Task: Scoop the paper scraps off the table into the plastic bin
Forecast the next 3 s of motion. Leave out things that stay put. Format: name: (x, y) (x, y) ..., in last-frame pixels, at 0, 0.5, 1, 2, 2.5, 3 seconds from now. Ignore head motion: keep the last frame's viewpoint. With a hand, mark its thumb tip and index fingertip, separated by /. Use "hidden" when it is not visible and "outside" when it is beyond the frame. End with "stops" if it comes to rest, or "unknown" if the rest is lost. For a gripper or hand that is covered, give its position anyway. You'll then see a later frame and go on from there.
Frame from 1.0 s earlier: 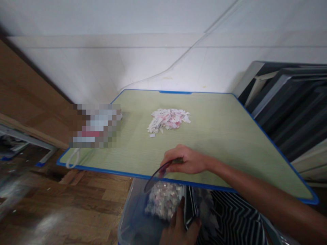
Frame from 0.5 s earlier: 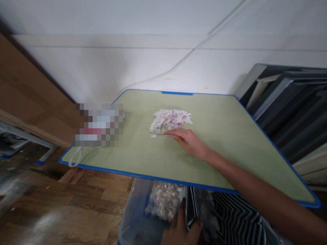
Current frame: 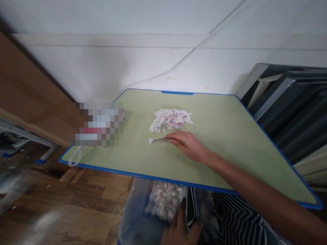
thin dark curved scraper: (168, 139) (168, 137) (166, 158) (166, 137) (207, 153) (241, 168)
small white square paper scrap: (151, 141) (149, 141) (149, 142) (149, 142) (187, 163) (219, 180)
left hand: (193, 236)/(200, 221) (198, 235)/(200, 223) (189, 237)/(194, 222) (197, 232)/(202, 221) (194, 237)/(199, 222) (186, 244)/(197, 223)
right hand: (169, 140)/(164, 141) (170, 140)/(164, 141) (167, 160)/(162, 161) (168, 140)/(163, 141) (210, 154)/(202, 158) (242, 169)/(235, 172)

